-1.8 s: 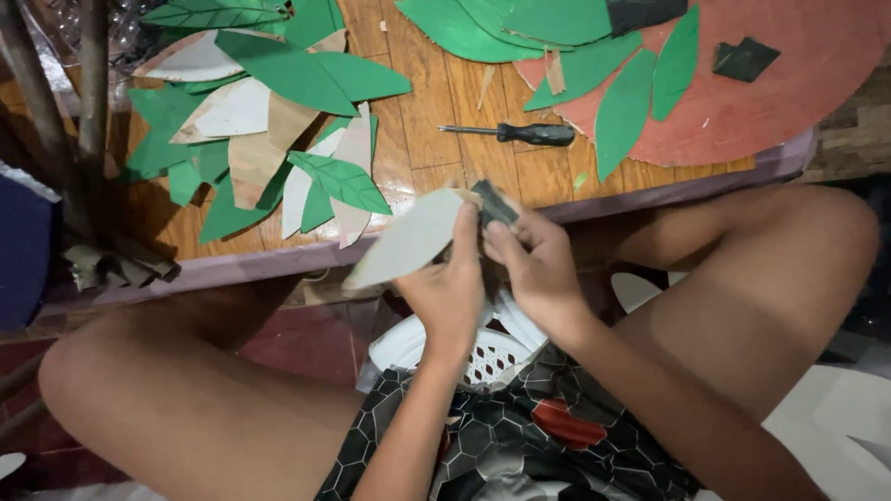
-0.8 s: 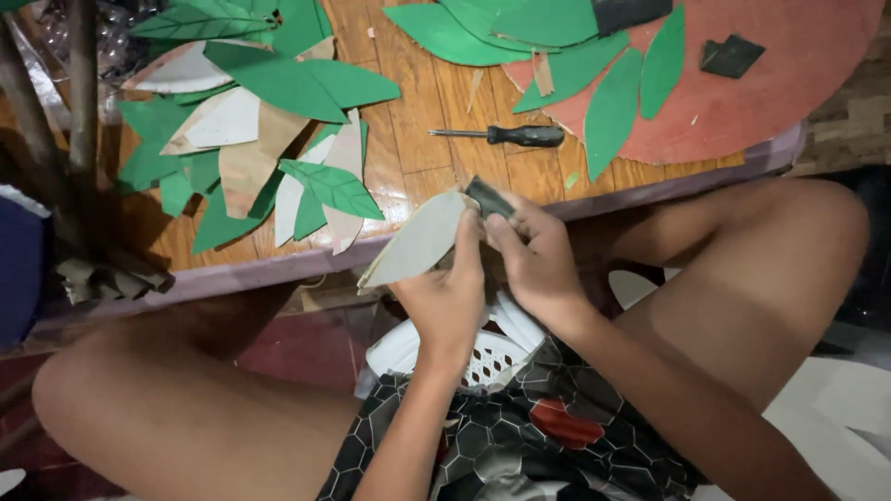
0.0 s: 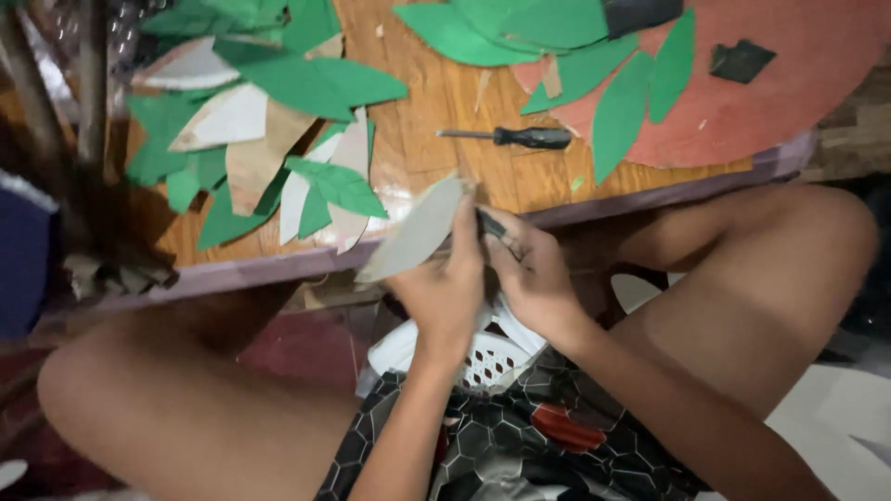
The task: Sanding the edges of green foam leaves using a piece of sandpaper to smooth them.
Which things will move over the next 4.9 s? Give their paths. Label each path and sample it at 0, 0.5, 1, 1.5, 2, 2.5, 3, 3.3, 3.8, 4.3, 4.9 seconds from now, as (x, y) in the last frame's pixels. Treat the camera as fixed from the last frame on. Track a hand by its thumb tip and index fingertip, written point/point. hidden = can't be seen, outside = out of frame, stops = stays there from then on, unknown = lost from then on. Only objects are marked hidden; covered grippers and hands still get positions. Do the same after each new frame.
leaf cutout with white face: (415, 232) (426, 230) (411, 236) (370, 237) (329, 216) (380, 226) (417, 243) (351, 209) (162, 94) (131, 90) (131, 90)
small folded dark sandpaper: (493, 227) (493, 213) (484, 198) (474, 202) (485, 193) (512, 191) (515, 203) (482, 243) (765, 130) (796, 127) (729, 137)
green leaf cutout: (621, 116) (621, 116) (621, 116) (621, 116) (621, 116) (621, 116) (621, 116) (621, 116) (621, 116) (638, 111) (570, 255)
left hand: (476, 202)/(463, 197) (478, 206)/(468, 196) (476, 219)/(448, 208) (460, 207)/(452, 206) (473, 184)/(468, 189) (506, 194)/(502, 190) (521, 223)/(513, 218) (467, 197)/(451, 185) (320, 138)/(302, 164) (620, 172)/(623, 119) (504, 292)/(523, 264)
right hand: (480, 234)/(465, 205) (490, 231)/(478, 217) (487, 220)/(478, 186) (478, 228)/(464, 191) (491, 213)/(476, 177) (510, 215)/(496, 182) (517, 224)/(503, 190) (491, 262)/(480, 228) (775, 150)/(774, 113) (800, 153)/(804, 127) (726, 147)/(736, 136)

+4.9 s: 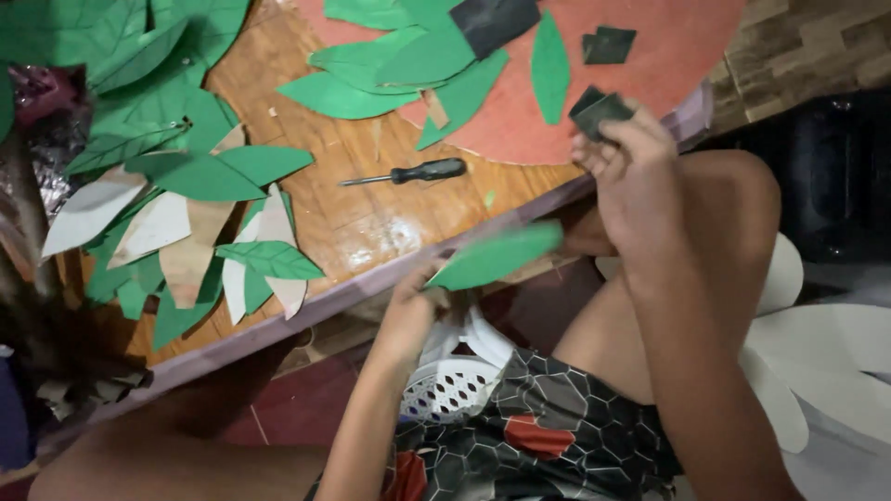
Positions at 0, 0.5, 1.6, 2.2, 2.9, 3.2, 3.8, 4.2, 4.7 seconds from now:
small folded dark sandpaper: (600, 113) (465, 169) (459, 195) (411, 242) (416, 209) (411, 217) (399, 236) (385, 221) (382, 261)
green leaf cutout: (494, 256) (420, 218) (425, 278) (385, 285) (401, 275) (398, 274) (387, 275) (397, 287) (388, 289)
left hand: (442, 304)/(457, 273) (402, 247)/(423, 258) (422, 239)/(426, 260) (377, 238)/(398, 251) (390, 238)/(400, 257) (390, 236)/(404, 249) (376, 232)/(391, 251) (380, 237)/(392, 255) (372, 237)/(388, 260)
right hand: (600, 123)/(607, 109) (457, 184)/(458, 164) (449, 210)/(453, 193) (398, 263)/(404, 241) (427, 219)/(434, 223) (413, 236)/(412, 221) (408, 241)/(398, 236) (399, 225)/(387, 220) (397, 264)/(384, 262)

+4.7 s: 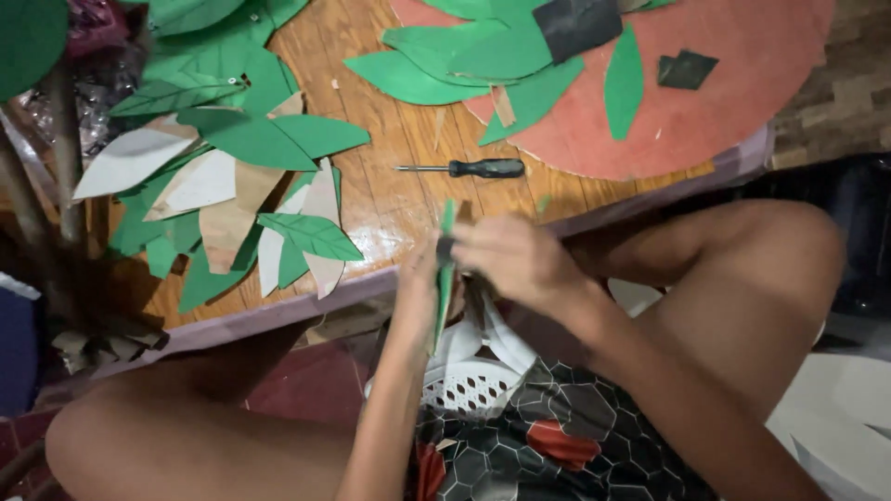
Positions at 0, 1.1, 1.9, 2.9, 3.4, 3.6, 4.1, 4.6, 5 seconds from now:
small folded dark sandpaper: (447, 249) (446, 258) (447, 210) (516, 205) (474, 235) (468, 242) (488, 255) (469, 268) (472, 257)
green leaf cutout: (444, 278) (443, 282) (449, 275) (450, 276) (449, 271) (436, 265) (440, 270) (424, 266) (422, 265)
left hand: (435, 224)/(445, 250) (433, 229)/(445, 258) (439, 223)/(451, 248) (433, 229)/(449, 254) (440, 229)/(447, 253) (463, 233)/(452, 243) (474, 275)/(468, 245) (453, 274)/(431, 259) (454, 271)/(433, 256)
right hand: (461, 254)/(449, 250) (457, 266)/(447, 265) (467, 215)/(456, 213) (528, 196)/(520, 194) (480, 239)/(489, 227) (462, 258)/(473, 238) (503, 229)/(497, 219) (478, 243)/(463, 228) (475, 259)/(476, 214)

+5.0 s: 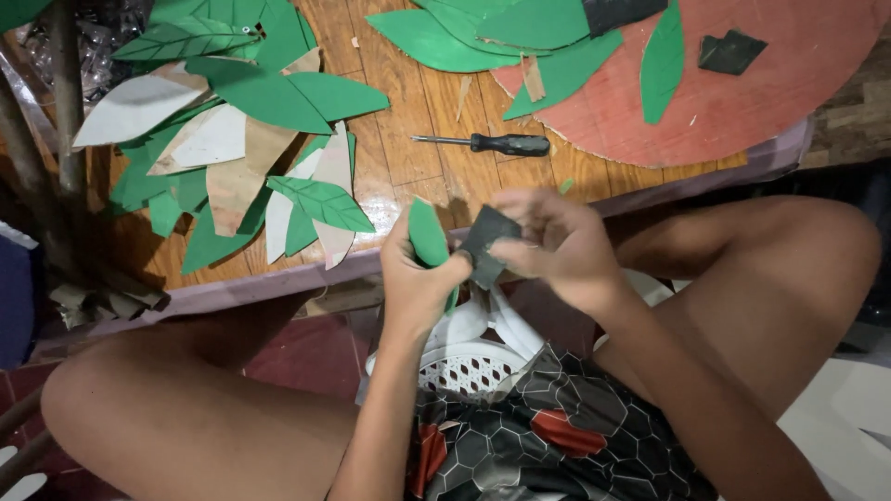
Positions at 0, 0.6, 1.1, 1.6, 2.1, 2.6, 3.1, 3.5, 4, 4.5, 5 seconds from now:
small folded dark sandpaper: (489, 245) (514, 227) (489, 237) (462, 248) (454, 253) (458, 251) hidden hidden hidden hidden hidden
green leaf cutout: (436, 250) (451, 252) (456, 268) (455, 269) (452, 262) (435, 240) (446, 236) (459, 243) (431, 229) (415, 220) (446, 224)
left hand: (468, 259)/(449, 241) (485, 224)/(465, 226) (451, 224)/(470, 224) (450, 217)/(471, 223) (434, 209)/(453, 218) (411, 205)/(433, 213) (436, 200)/(446, 227) (444, 209)/(455, 228) (415, 192)/(429, 217) (394, 185)/(408, 208) (434, 184)/(446, 208)
right hand: (491, 247)/(496, 200) (520, 224)/(517, 198) (463, 295)/(438, 230) (468, 250)/(434, 205) (456, 279)/(424, 226) (464, 260)/(436, 200) (480, 251)/(457, 195) (480, 243)/(470, 178) (459, 288)/(457, 214) (454, 297)/(455, 219) (481, 237)/(482, 161)

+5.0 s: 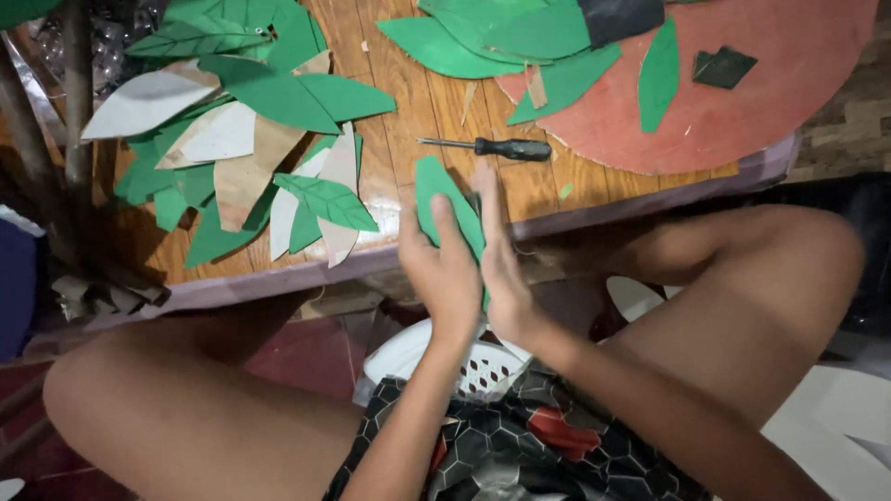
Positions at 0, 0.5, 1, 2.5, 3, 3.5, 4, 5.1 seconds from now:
green leaf cutout: (452, 228) (414, 220) (426, 228) (422, 232) (429, 223) (420, 226) (454, 248) (457, 258)
left hand: (441, 189)/(452, 213) (394, 194)/(405, 200) (412, 202)/(423, 214) (403, 208)/(417, 229) (423, 202)/(419, 215) (404, 199)/(412, 213) (444, 216)/(451, 235) (449, 227)/(455, 245)
right hand: (488, 241)/(488, 168) (458, 315)/(461, 243) (471, 272)/(469, 196) (463, 269)/(464, 186) (466, 260)/(471, 173) (467, 304)/(466, 206) (493, 268)/(476, 177) (494, 255)/(471, 162)

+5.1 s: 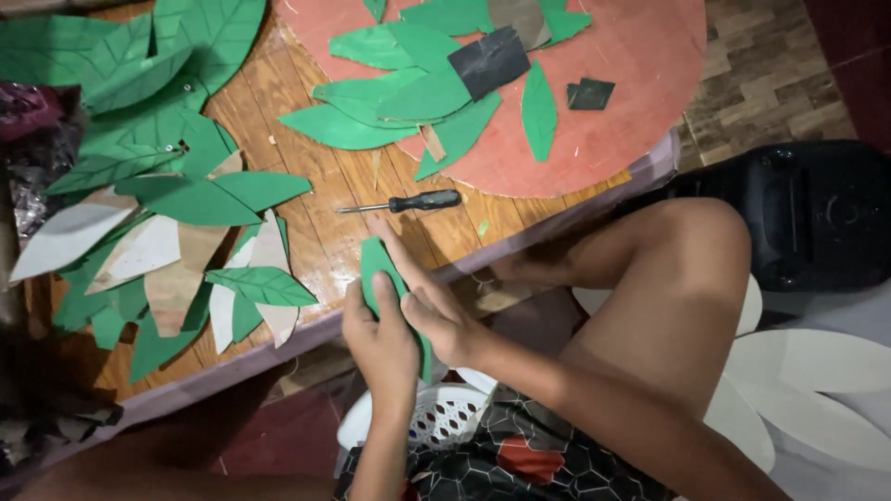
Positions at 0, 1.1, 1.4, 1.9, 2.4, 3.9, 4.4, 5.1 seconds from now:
green leaf cutout: (394, 301) (429, 304) (432, 306) (415, 299) (422, 309) (391, 288) (374, 291) (361, 300)
left hand: (380, 274)/(391, 289) (424, 272)/(428, 285) (425, 275)/(429, 284) (412, 269)/(416, 285) (418, 277)/(422, 293) (373, 258)/(393, 285) (342, 266)/(371, 287) (326, 278)/(358, 286)
right hand: (401, 297)/(377, 215) (435, 266)/(409, 193) (438, 263)/(415, 195) (429, 279)/(408, 220) (451, 271)/(419, 211) (440, 341)/(413, 265) (429, 299)/(383, 262) (440, 362)/(384, 281)

